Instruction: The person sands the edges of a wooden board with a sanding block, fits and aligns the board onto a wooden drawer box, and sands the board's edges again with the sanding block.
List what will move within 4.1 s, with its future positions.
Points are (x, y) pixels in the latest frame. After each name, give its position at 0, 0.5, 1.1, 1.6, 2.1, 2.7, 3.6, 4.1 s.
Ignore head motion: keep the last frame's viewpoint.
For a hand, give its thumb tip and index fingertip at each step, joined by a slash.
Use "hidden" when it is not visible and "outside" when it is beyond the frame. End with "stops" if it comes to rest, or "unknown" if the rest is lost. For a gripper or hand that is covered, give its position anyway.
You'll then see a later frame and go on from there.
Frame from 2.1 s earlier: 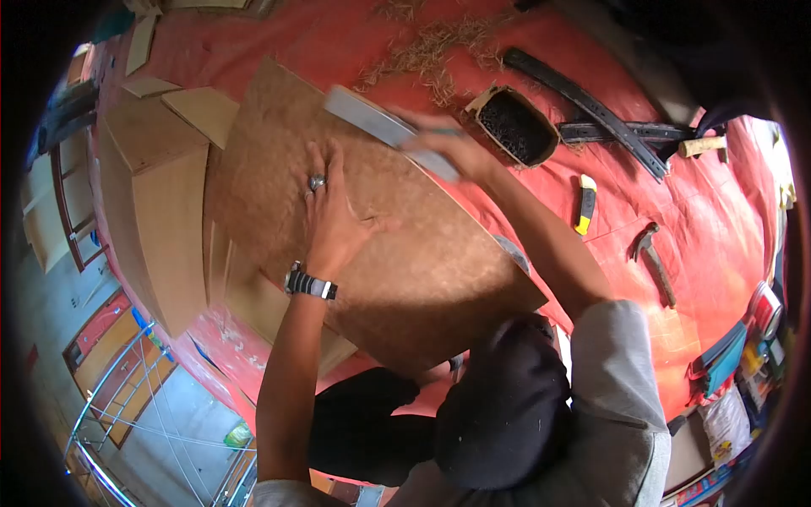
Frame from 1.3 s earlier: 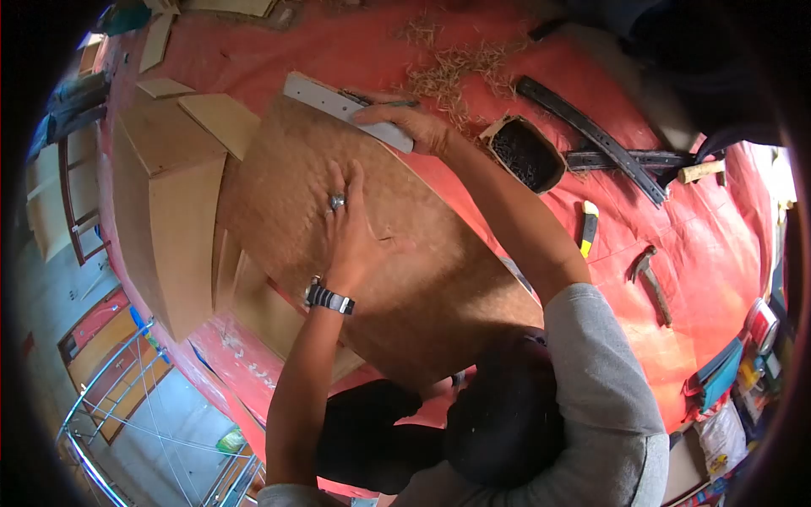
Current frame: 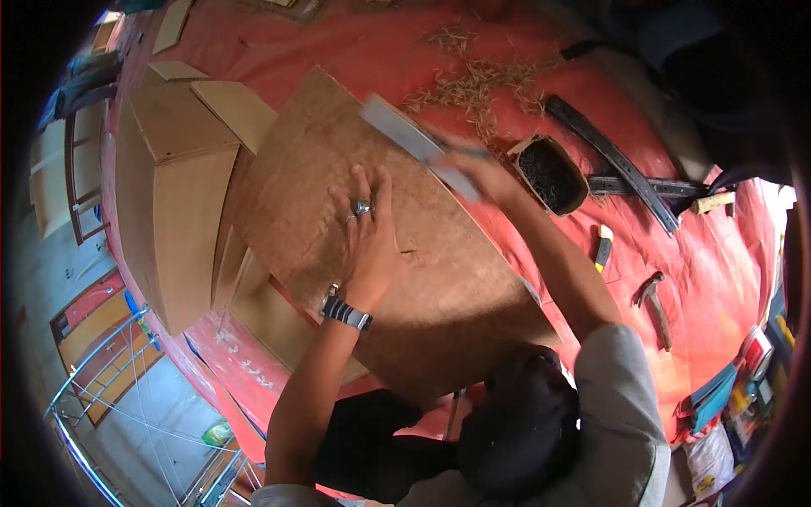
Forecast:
brown plywood board: (380, 247) (370, 241) (362, 236) (361, 225) (368, 223) (362, 223) (353, 223) (352, 223)
gray plane-like sanding block: (418, 144) (455, 183) (462, 182) (421, 143) (383, 110) (365, 94) (395, 120) (343, 76)
left hand: (430, 263)/(380, 169) (386, 213)/(329, 140) (384, 195)/(323, 115) (380, 197)/(325, 118) (380, 196)/(325, 115) (377, 199)/(325, 117) (383, 194)/(321, 111) (380, 189)/(325, 114)
right hand: (434, 163)/(421, 138) (470, 203)/(456, 166) (473, 201)/(467, 173) (438, 170)/(425, 136) (394, 117)/(382, 107) (370, 96)/(366, 89) (404, 132)/(399, 104) (347, 80)/(347, 67)

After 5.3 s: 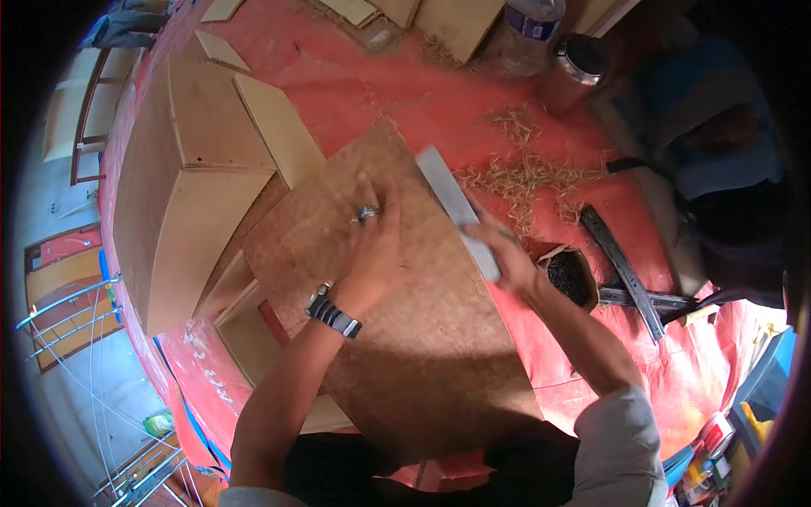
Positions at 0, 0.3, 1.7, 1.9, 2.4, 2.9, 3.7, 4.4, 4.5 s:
brown plywood board: (390, 298) (391, 296) (393, 297) (393, 297) (393, 298) (395, 297) (392, 297) (400, 317) (395, 337)
gray plane-like sanding block: (459, 210) (412, 135) (403, 118) (455, 203) (417, 143) (415, 125) (471, 163) (612, 449) (637, 463)
left hand: (419, 281)/(386, 178) (420, 284)/(386, 179) (420, 281)/(384, 178) (417, 283)/(384, 177) (420, 273)/(383, 179) (422, 271)/(385, 176) (421, 281)/(382, 179) (537, 438)/(560, 417) (520, 454)/(537, 433)
right hand: (464, 217)/(452, 187) (422, 152)/(409, 137) (405, 120)/(385, 127) (463, 211)/(445, 194) (425, 147)/(410, 141) (418, 130)/(404, 131) (475, 166)/(469, 168) (602, 466)/(608, 448) (629, 476)/(631, 461)

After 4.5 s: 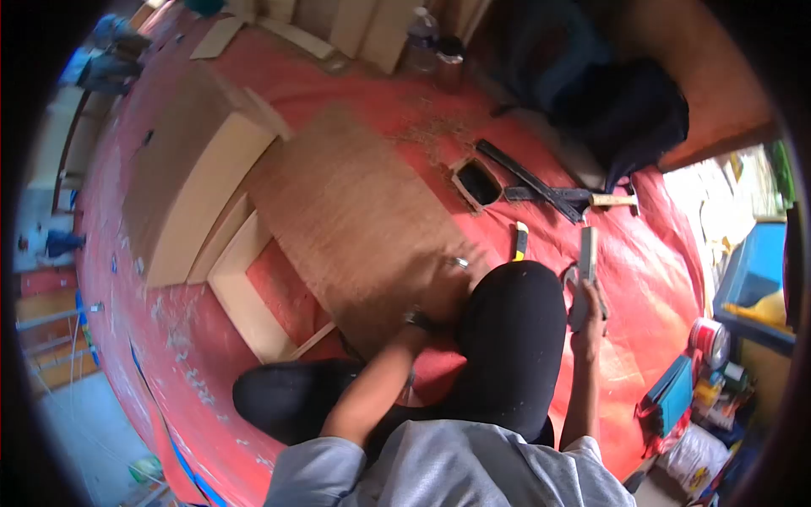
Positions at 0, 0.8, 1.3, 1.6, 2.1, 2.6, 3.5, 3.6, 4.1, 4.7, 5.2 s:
brown plywood board: (357, 228) (356, 228) (356, 228) (356, 228) (356, 228) (356, 228) (358, 225) (359, 225) (350, 238) (273, 301) (102, 320)
gray plane-like sanding block: (587, 273) (411, 430) (428, 427) (438, 429) (498, 414) (522, 196) (483, 188) (480, 190) (482, 199) stops
left hand: (468, 278)/(475, 255) (398, 412)/(363, 427) (419, 413)/(427, 405) (418, 408)/(418, 406) (389, 402)/(382, 404) (402, 390)/(393, 378) (310, 269)/(317, 271) (309, 268)/(319, 272) (310, 268)/(317, 259) (252, 358)/(264, 359) (154, 424)/(159, 408)
right hand: (587, 284)/(582, 277) (437, 402)/(427, 359) (435, 431)/(426, 405) (430, 440)/(424, 420) (514, 407)/(507, 380) (523, 202)/(521, 196) (499, 215)/(505, 188) (509, 218)/(515, 190) (631, 192)/(643, 150) (535, 336)/(541, 279) (478, 317)/(469, 262)

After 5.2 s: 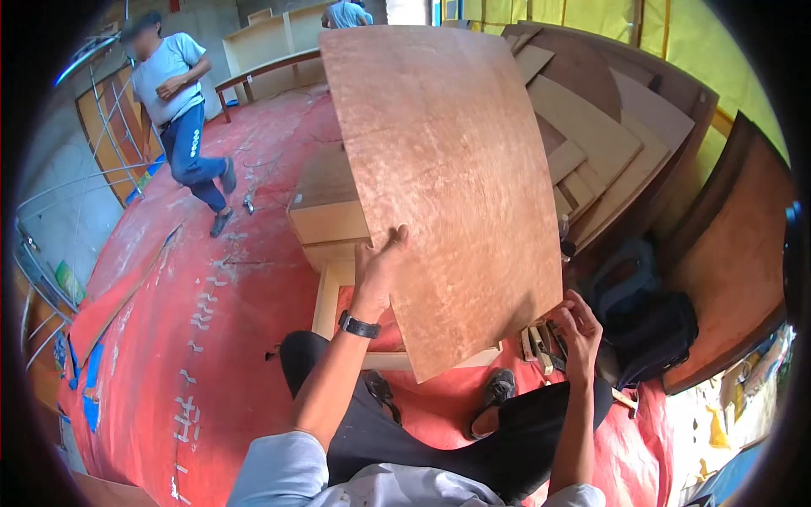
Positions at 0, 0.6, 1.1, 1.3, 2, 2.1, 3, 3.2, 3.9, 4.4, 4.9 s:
brown plywood board: (450, 184) (547, 180) (525, 292) (530, 286) (555, 300) (554, 300) (594, 294) (607, 239) (415, 242) (387, 256) (388, 246)
left hand: (405, 228)/(405, 231) (492, 285)/(483, 274) (525, 347)/(543, 325) (522, 347)/(543, 326) (514, 358)/(546, 325) (512, 359)/(544, 324) (522, 352)/(545, 322) (509, 329)/(507, 318) (361, 254)/(368, 251) (342, 259)/(347, 255) (347, 262)/(357, 260)
right hand: (564, 310)/(565, 294) (571, 249)/(547, 233) (573, 333)/(553, 318) (574, 333)/(555, 317) (576, 318)/(558, 305) (575, 316)/(557, 303) (585, 298)/(565, 279) (586, 275)/(569, 248) (516, 366)/(465, 329) (456, 354)/(394, 297) (459, 374)/(378, 317)

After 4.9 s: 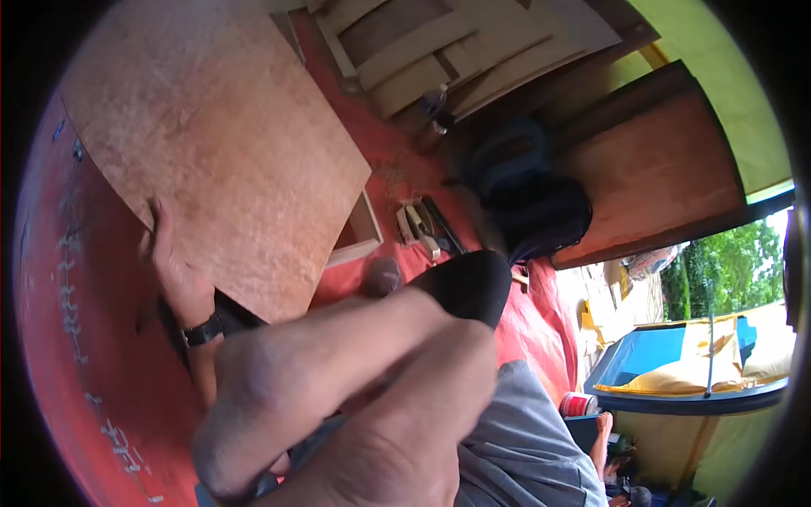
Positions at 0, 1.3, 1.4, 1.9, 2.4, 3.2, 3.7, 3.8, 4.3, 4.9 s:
brown plywood board: (215, 152) (203, 103) (230, 103) (299, 131) (319, 146) (313, 152) (278, 153) (277, 152) (283, 148) (285, 147)
left hand: (161, 200)/(177, 188) (171, 194)/(185, 206) (179, 203)/(187, 203) (245, 190)/(250, 189) (279, 189)/(284, 190) (270, 209)/(254, 206) (230, 249)/(206, 227) (231, 246)/(207, 224) (238, 227)/(216, 219) (241, 227)/(219, 217)
right hand: outside/(255, 500) (397, 139)/(398, 133) (392, 148)/(394, 134) (422, 151)/(414, 167) (436, 171)/(436, 160) (389, 171)/(405, 142) (381, 148)/(394, 120) (383, 147)/(396, 119) (395, 143)/(405, 122) (404, 138)/(413, 115)

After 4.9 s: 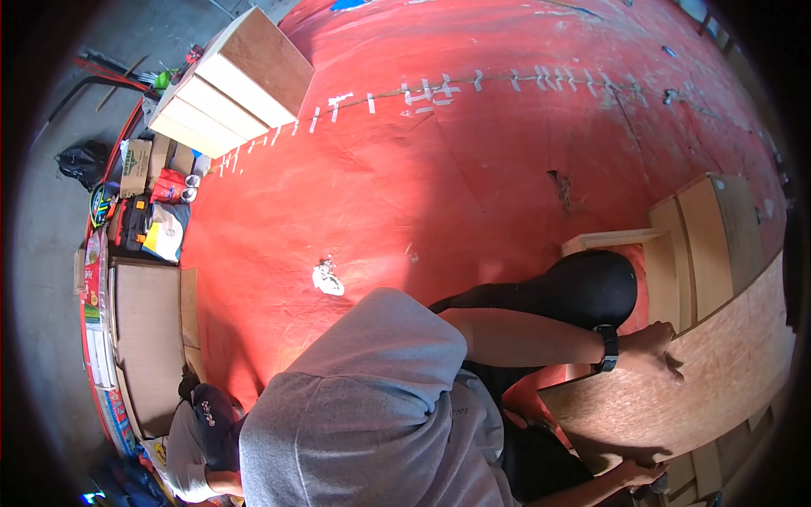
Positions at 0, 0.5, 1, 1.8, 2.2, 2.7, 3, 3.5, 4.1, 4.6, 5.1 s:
brown plywood board: (687, 384) (686, 383) (686, 384) (685, 383) (692, 357) (668, 346) (653, 343) (636, 346) (648, 329) (643, 327) (642, 324)
left hand: (675, 382)/(678, 355) (676, 379)/(680, 354) (675, 381)/(678, 356) (673, 381)/(682, 354) (678, 358)/(677, 351) (653, 301)/(652, 303) (636, 309)/(636, 308) (608, 362)/(612, 360) (618, 356)/(620, 352) stops
right hand: (655, 460)/(668, 466) (653, 462)/(667, 466) (651, 461)/(667, 465) (649, 462)/(666, 464) (656, 439)/(671, 445) (659, 453)/(664, 461) (619, 448)/(609, 443) (620, 456)/(615, 444) (658, 427)/(652, 417) (652, 423)/(648, 416) (648, 425)/(646, 418)

